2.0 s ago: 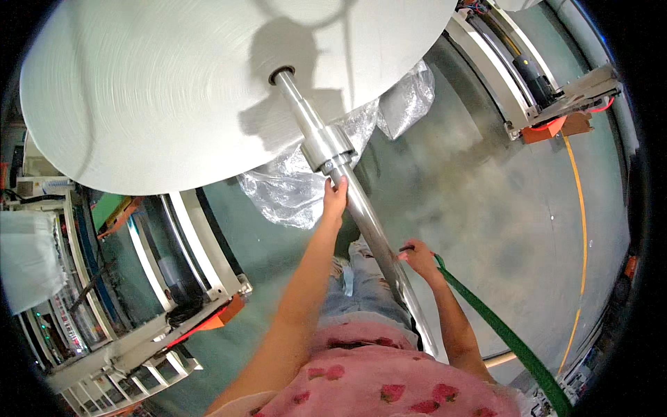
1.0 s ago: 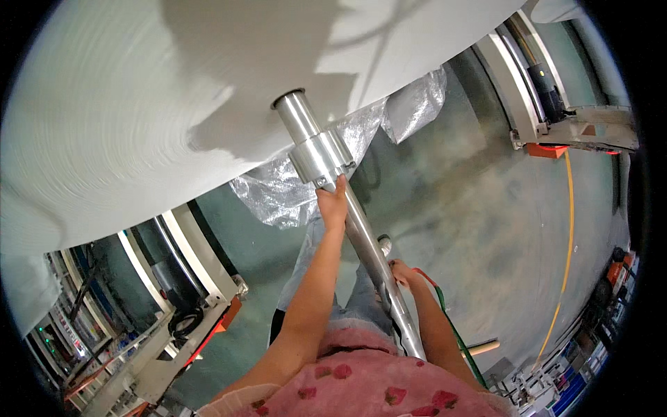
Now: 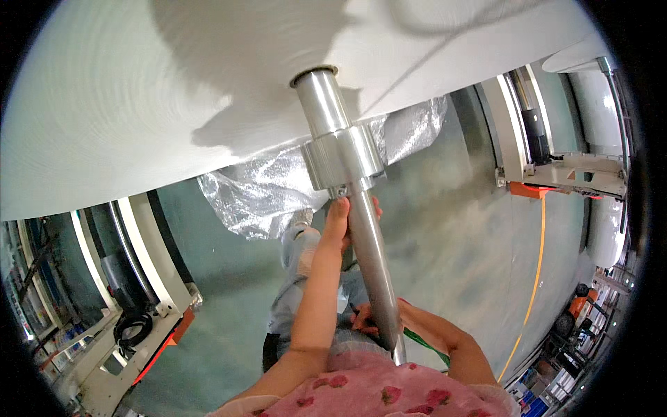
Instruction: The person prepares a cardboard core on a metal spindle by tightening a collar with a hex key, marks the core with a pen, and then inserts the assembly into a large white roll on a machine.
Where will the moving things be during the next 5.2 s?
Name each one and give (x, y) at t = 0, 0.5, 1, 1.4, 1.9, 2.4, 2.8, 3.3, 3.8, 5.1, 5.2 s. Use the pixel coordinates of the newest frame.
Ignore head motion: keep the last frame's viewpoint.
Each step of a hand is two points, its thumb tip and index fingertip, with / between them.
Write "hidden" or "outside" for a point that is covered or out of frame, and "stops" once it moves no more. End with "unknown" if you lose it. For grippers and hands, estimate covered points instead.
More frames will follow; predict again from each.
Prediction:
metal shaft collar: (342, 158) (333, 123) (328, 105) (324, 95) (314, 91) (318, 101) (319, 97) (322, 95) (322, 93) (319, 98) (323, 99)
black hex key: (355, 310) (362, 304) (366, 280) (369, 260) (372, 235) (413, 265) (391, 139) (355, 123) (353, 124) (391, 99) (378, 123)
left hand: (341, 202)/(371, 201) (339, 172)/(359, 167) (332, 147)/(345, 151) (324, 136)/(340, 144) (302, 115)/(317, 127) (319, 134)/(320, 141) (343, 132)/(316, 148) (345, 135)/(316, 150) (343, 136)/(317, 151) (342, 135)/(314, 144) (341, 134)/(318, 141)
right hand: (356, 326)/(361, 325) (363, 316)/(362, 319) (369, 308)/(366, 309) (371, 291)/(369, 289) (362, 229)/(343, 239) (394, 248)/(394, 246) (398, 143)/(404, 146) (365, 123)/(364, 116) (361, 127)/(364, 125) (386, 114)/(388, 128) (384, 133)/(391, 143)

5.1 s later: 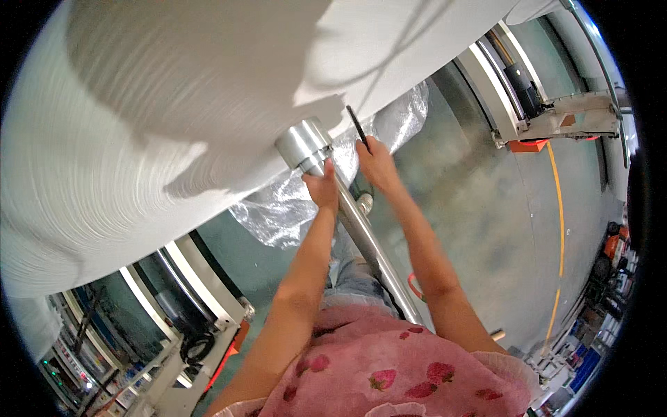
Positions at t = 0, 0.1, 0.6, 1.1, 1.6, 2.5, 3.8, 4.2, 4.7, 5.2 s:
metal shaft collar: (304, 144) (307, 144) (306, 142) (306, 142) (306, 142) (310, 144) (313, 167) stops
black hex key: (359, 127) (355, 146) (344, 153) (346, 149) (343, 145) (335, 136) (376, 334) (397, 365) (408, 369) (418, 359)
green lifting sling with red loop: (416, 287) (416, 287) (416, 287) (416, 287) (416, 287) (416, 287) (416, 287) (513, 357) (493, 403) (466, 354)
left hand: (332, 159)/(314, 168) (331, 159)/(317, 165) (330, 163)/(321, 167) (330, 163)/(321, 168) (328, 163)/(322, 166) (322, 160)/(325, 165) (395, 286)/(405, 275) (445, 302)/(443, 283) (472, 354)/(472, 346) (446, 345)/(448, 338)
right hand: (357, 141)/(362, 149) (361, 153)/(370, 158) (357, 158)/(366, 158) (360, 155)/(366, 153) (357, 141)/(360, 136) (350, 132)/(350, 131) (385, 342)/(386, 338) (399, 373)/(398, 372) (405, 376)/(404, 377) (419, 366)/(418, 365)

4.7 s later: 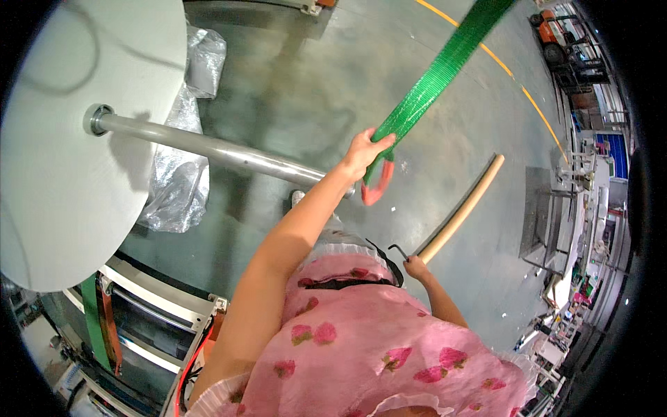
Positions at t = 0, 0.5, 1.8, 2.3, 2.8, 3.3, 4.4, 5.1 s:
black hex key: (400, 251) (406, 233) (404, 177) (396, 175) (400, 169) (403, 173) (414, 178) (419, 171)
green lifting sling with red loop: (427, 89) (273, 113) outside outside outside outside outside (110, 48)
left hand: (394, 137)/(391, 135) (268, 129)/(267, 124) (274, 179)/(248, 188) (274, 178)/(251, 191) (275, 176)/(251, 191) (278, 194)/(252, 203) (293, 176)/(271, 183) (252, 164)/(233, 162)
right hand: (405, 262)/(406, 264) (414, 240)/(414, 241) (413, 190)/(411, 189) (403, 189)/(402, 189) (407, 181)/(403, 179) (412, 186)/(409, 185) (423, 188)/(423, 190) (425, 179)/(424, 180)

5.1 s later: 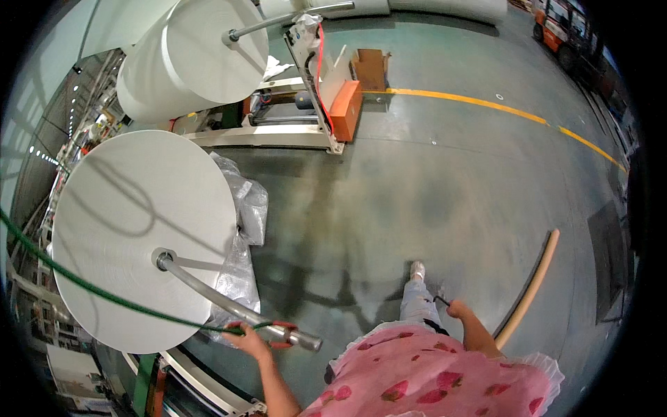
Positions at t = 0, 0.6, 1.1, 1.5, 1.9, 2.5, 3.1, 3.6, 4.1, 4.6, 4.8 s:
black hex key: (443, 301) (420, 194) (422, 154) (358, 101) (325, 52) (312, 64) hidden hidden hidden hidden hidden
green lifting sling with red loop: (130, 304) (148, 376) (198, 407) outside outside hidden hidden hidden hidden hidden hidden
left hand: (243, 325)/(231, 322) (225, 359)/(227, 363) (264, 355)/(268, 361) (323, 169)/(321, 169) (340, 185)/(341, 184) (369, 210)/(369, 214) (367, 173)/(366, 178) (364, 168)/(362, 173) (370, 172)/(369, 177) (366, 176)/(366, 181) (360, 179)/(360, 183)
right hand: (449, 309)/(450, 309) (427, 202)/(432, 204) (426, 157)/(433, 158) (362, 105)/(369, 108) (322, 54)/(326, 59) (308, 59)/(310, 60) (308, 61)/(309, 60) (309, 61)/(308, 61) (311, 60)/(318, 60) (325, 91)/(330, 89) (325, 97)/(329, 96)

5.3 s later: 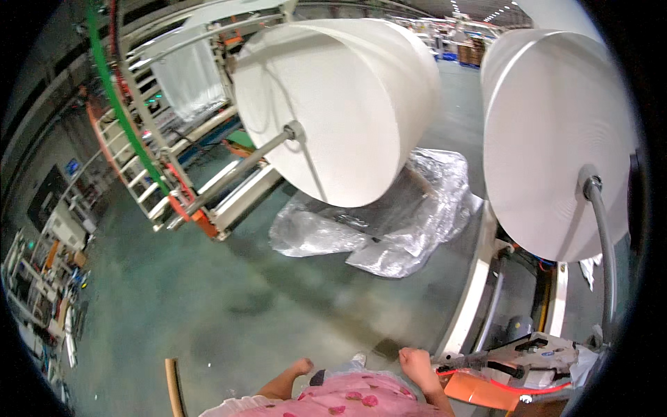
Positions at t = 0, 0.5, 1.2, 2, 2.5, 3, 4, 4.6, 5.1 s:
clear plastic sheet: (380, 219) (380, 219) (380, 219) (361, 234) (378, 219) (372, 235) outside (165, 363) (165, 363)
left hand: (314, 366)/(313, 366) (332, 322)/(334, 326) (347, 299)/(345, 293) (351, 304)/(351, 295) (353, 267)/(357, 279) (349, 372)/(362, 370) outside outside outside/(259, 416)
right hand: (402, 355)/(405, 358) (414, 341)/(416, 344) (399, 297)/(404, 301) (379, 280)/(379, 278) (329, 316)/(325, 315) (405, 324)/(408, 325) outside outside (285, 391)/(286, 386)

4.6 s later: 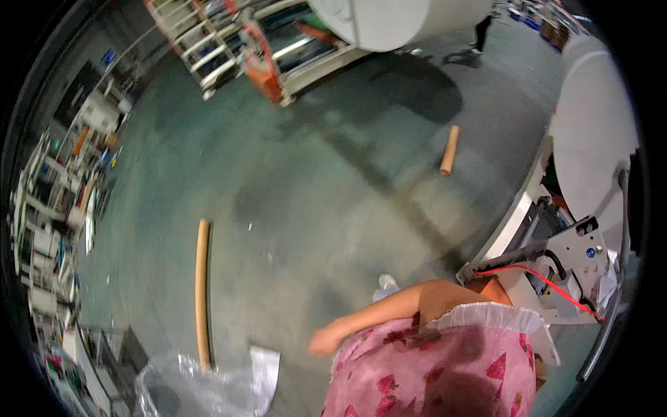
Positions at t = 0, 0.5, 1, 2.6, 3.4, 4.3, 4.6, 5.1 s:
left hand: (296, 369)/(293, 365) (299, 284)/(298, 281) (253, 254)/(252, 255) (188, 125)/(190, 128) (208, 64)/(209, 65) (245, 41)/(246, 42) (256, 31)/(258, 31) (272, 24)/(273, 25)
right hand: (322, 356)/(320, 352) (351, 242)/(352, 239) (373, 211)/(373, 211) (240, 102)/(242, 103) (246, 73)/(249, 75) (281, 19)/(283, 20) (293, 15)/(293, 17) (310, 21)/(312, 25)

